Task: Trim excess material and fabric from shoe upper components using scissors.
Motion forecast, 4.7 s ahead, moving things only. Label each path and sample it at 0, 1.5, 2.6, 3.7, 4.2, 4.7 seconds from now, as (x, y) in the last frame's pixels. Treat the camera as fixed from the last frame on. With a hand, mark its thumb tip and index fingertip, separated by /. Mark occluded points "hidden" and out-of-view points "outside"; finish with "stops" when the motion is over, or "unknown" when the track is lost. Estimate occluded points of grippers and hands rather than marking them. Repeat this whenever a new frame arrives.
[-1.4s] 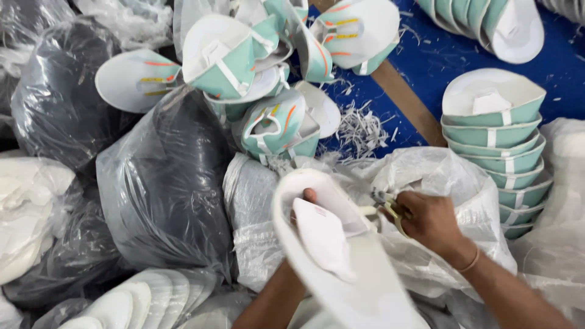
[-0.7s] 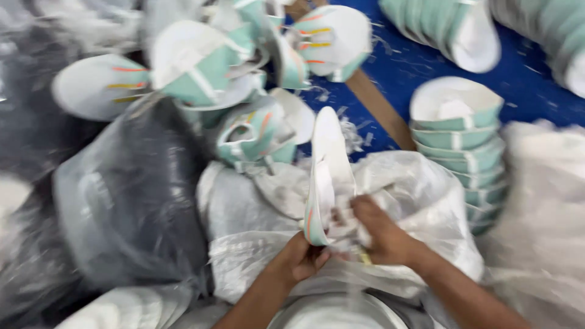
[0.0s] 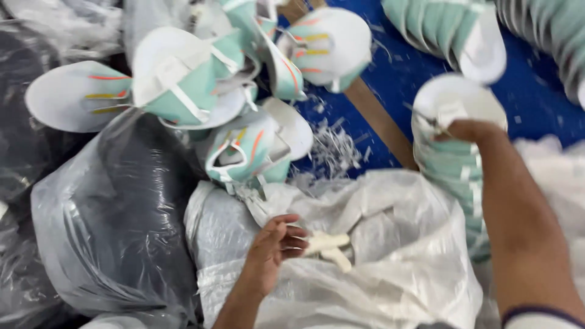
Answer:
metal scissors with brass handles: (430, 123) (451, 192) (432, 210) (405, 217) (431, 181) (415, 205)
mint and white shoe upper: (459, 114) (433, 129) stops
mint and white shoe upper: (242, 148) (343, 234) (331, 256) (303, 254) (304, 227) (324, 220)
left hand: (280, 222)/(298, 217) (314, 251)/(282, 212) (299, 260)/(304, 240) (289, 260)/(289, 224) (259, 226)/(282, 208) (284, 231)/(313, 227)
right hand: (432, 139)/(446, 133) (427, 227)/(405, 205) (409, 241)/(380, 226) (372, 243)/(376, 231) (393, 190)/(391, 191) (378, 221)/(375, 216)

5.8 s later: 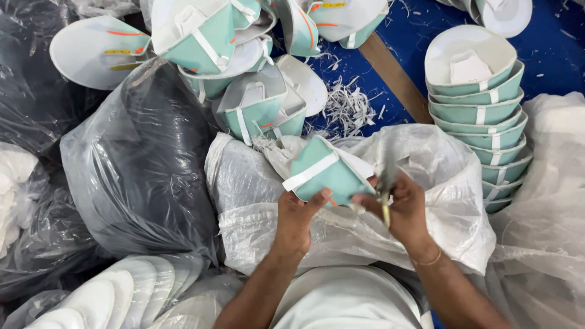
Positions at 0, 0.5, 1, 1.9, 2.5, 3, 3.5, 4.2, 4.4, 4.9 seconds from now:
metal scissors with brass handles: (386, 187) (386, 198) (379, 188) (373, 207) (375, 206) (372, 203) (373, 201) (427, 148) (425, 139) (394, 175)
mint and white shoe upper: (329, 172) (313, 172) (303, 171) (312, 161) (316, 159) (311, 147) (306, 143) (302, 154) (296, 150) (305, 168)
left hand: (328, 194)/(320, 174) (290, 185)/(285, 173) (303, 196)/(290, 181) (285, 194)/(275, 174) (288, 198)/(280, 179) (314, 212)/(306, 195) (325, 211)/(318, 197) (321, 226)/(328, 214) (305, 206)/(331, 192) (311, 230)/(324, 223)
right hand: (355, 204)/(368, 189) (377, 232)/(407, 187) (381, 204)/(415, 189) (371, 240)/(398, 214) (372, 231)/(404, 217) (363, 238)/(388, 218) (362, 238)/(385, 215) (373, 173)/(381, 165) (371, 166)/(385, 152) (390, 203)/(414, 174)

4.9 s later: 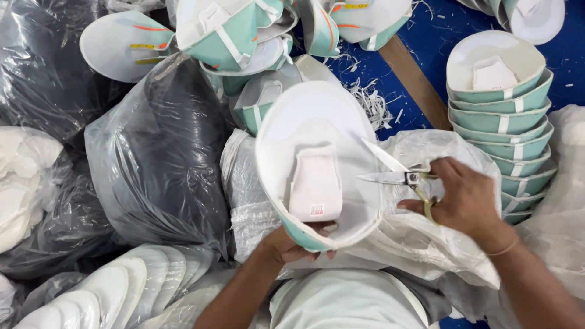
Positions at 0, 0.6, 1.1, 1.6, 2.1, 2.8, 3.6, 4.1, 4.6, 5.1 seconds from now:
metal scissors with brass handles: (409, 178) (397, 175) (395, 175) (393, 179) (456, 136) (415, 111) (410, 166) (380, 174) (380, 171) (389, 174)
mint and white shoe upper: (318, 166) (332, 186) (336, 189) (345, 193) (332, 169) (356, 169) (309, 209) (339, 206) (340, 210) (339, 217)
left hand: (321, 230)/(334, 223) (321, 248)/(331, 249) (321, 249)/(333, 252) (329, 249)/(338, 249) (324, 230)/(332, 228) (328, 172)/(322, 135) (314, 176)/(311, 158) (292, 207)/(297, 192) (294, 155)/(310, 143) (282, 152)/(307, 142)
right hand: (403, 206)/(430, 178) (405, 193)/(432, 165) (423, 182)/(432, 171) (408, 190)/(429, 176) (438, 168)/(430, 167) (384, 155)/(378, 147) (393, 194)/(399, 169) (394, 200)/(415, 164) (393, 198)/(416, 168) (397, 209)/(416, 177)

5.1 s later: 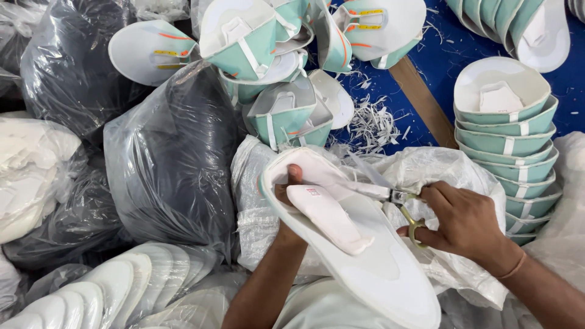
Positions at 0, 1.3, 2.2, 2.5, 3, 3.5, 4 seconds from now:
metal scissors with brass handles: (396, 196) (391, 190) (395, 191) (404, 186) (410, 170) (387, 206) (401, 198)
mint and white shoe upper: (346, 236) (352, 241) (307, 244) (306, 247) (363, 255) (293, 229) (282, 209)
left hand: (294, 168)/(318, 160) (291, 220)/(308, 215) (302, 225)/(319, 222) (307, 226)/(323, 225) (319, 238)/(336, 238) (332, 216)/(350, 217) (335, 211)/(353, 213)
right hand: (403, 232)/(423, 201) (405, 213)/(419, 201) (396, 224)/(425, 200) (397, 211)/(427, 199) (381, 198)/(389, 197) (381, 237)/(413, 210) (387, 223)/(412, 221)

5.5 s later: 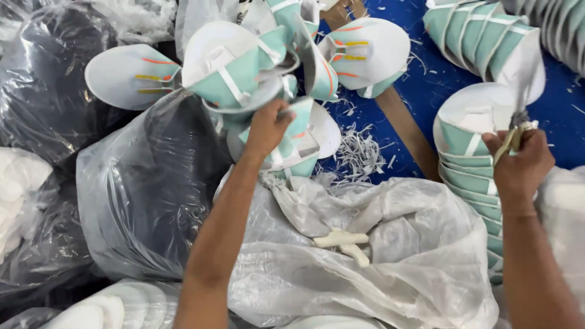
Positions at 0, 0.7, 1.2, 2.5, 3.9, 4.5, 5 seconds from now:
metal scissors with brass handles: (519, 119) (459, 213) (483, 193) (530, 234) (406, 252) (421, 249) (395, 260)
mint and white shoe upper: (475, 121) (498, 161) stops
mint and white shoe upper: (279, 128) (336, 201) (337, 211) (428, 236) (329, 243) (335, 256) (319, 200)
left hand: (296, 121)/(287, 113) (345, 211)/(341, 191) (351, 226)/(346, 202) (330, 200)/(338, 197) (311, 222)/(314, 201) (313, 225)/(319, 210) (276, 217)/(275, 195)
right hand: (483, 147)/(514, 150) (393, 221)/(440, 199) (402, 194)/(455, 184) (492, 234)/(480, 199) (393, 272)/(440, 243) (425, 253)/(456, 249) (382, 297)/(414, 266)

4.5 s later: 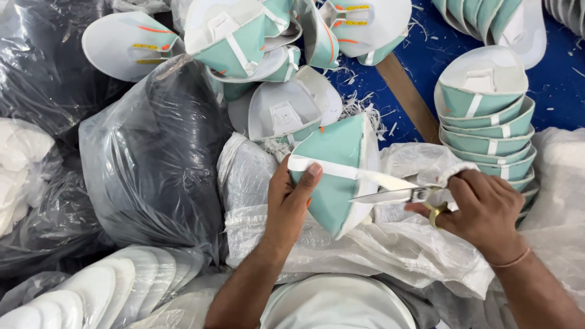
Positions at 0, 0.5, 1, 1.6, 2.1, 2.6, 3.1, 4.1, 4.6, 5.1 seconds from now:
metal scissors with brass handles: (418, 194) (394, 207) (386, 195) (374, 202) (373, 201) (376, 198) (460, 171) (430, 162) (441, 183) (392, 186)
mint and white shoe upper: (336, 174) (316, 128) (320, 137) (320, 134) (329, 138) (337, 146) (363, 139) (367, 185) (335, 160) (350, 170)
left hand: (314, 168)/(318, 158) (277, 166)/(276, 148) (288, 177)/(290, 161) (309, 195)/(299, 178) (322, 200)/(315, 182) (336, 212)/(328, 193) (339, 218)/(344, 204) (343, 245)/(352, 193) (328, 218)/(327, 210) (345, 233)/(340, 225)
right hand: (422, 197)/(452, 188) (383, 242)/(412, 212) (371, 222)/(402, 208) (359, 228)/(393, 220) (359, 232)/(384, 226) (357, 230)/(387, 219) (426, 201)/(413, 172) (424, 191)/(390, 177) (386, 197)/(405, 175) (368, 186)/(385, 186)

